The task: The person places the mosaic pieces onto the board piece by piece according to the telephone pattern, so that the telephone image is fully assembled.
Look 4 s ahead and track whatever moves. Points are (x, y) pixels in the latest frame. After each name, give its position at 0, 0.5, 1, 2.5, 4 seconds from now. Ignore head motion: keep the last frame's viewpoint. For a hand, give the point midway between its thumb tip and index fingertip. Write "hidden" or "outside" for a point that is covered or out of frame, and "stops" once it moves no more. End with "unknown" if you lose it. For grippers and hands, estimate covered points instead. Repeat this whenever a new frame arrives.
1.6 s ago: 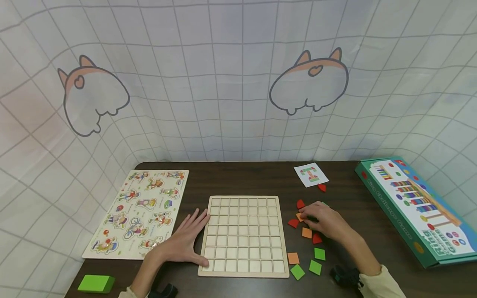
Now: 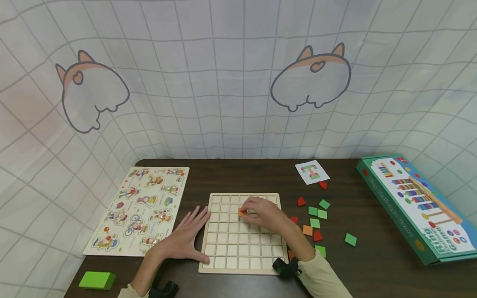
orange square tile: (307, 230) (307, 230) hidden (306, 229) (243, 228)
right hand: (240, 213) (242, 217) (257, 212) (302, 229) (242, 228)

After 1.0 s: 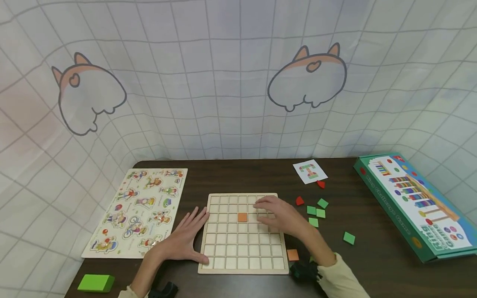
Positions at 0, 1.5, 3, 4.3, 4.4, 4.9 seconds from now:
orange square tile: hidden (304, 229) (242, 228) stops
right hand: (255, 212) (301, 229) (241, 228) (290, 242) (290, 243) (292, 247)

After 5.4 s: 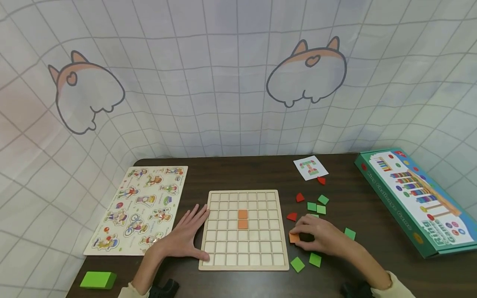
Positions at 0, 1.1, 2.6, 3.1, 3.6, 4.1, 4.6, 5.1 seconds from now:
orange square tile: (294, 237) (241, 235) stops
red quarter-circle tile: (292, 217) (292, 217) (292, 217) (292, 217) (290, 217) (290, 216) (290, 213) (271, 222)
right hand: (290, 236) (240, 235) (290, 221) (295, 217) (288, 216) (286, 216) (287, 213) (269, 219)

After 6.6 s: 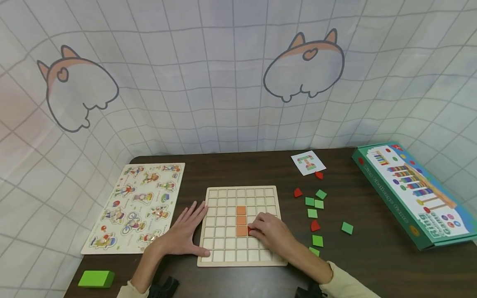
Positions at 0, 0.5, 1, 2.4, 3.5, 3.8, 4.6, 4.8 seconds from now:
red quarter-circle tile: (298, 193) (298, 193) (298, 193) (285, 189) (227, 221) (227, 223) (231, 231) (231, 232)
right hand: (248, 229) (249, 230) (283, 188) (283, 191) (225, 221) (226, 223) (229, 232) (229, 231)

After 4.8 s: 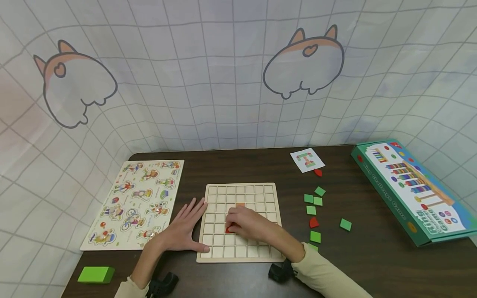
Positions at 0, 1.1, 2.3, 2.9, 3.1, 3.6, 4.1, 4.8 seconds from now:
green square tile: hidden hidden (319, 189) (319, 192) (320, 191) (322, 191) (319, 190) (253, 240)
right hand: (228, 228) (230, 231) (310, 202) (313, 197) (316, 192) (320, 195) (314, 194) (252, 241)

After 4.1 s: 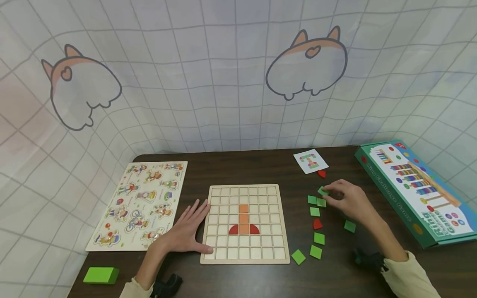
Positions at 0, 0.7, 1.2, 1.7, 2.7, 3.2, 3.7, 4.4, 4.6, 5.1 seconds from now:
green square tile: (323, 191) (256, 241) (255, 240) (255, 240) (255, 240) (255, 240) (255, 240) hidden hidden hidden
green square tile: (312, 199) (312, 199) (312, 199) (312, 199) (312, 199) (311, 199) (310, 199) (247, 242) (246, 242) (242, 241)
right hand: (317, 195) (256, 242) (253, 242) (293, 198) (311, 204) (309, 204) (307, 203) (247, 241) (244, 241) (241, 242)

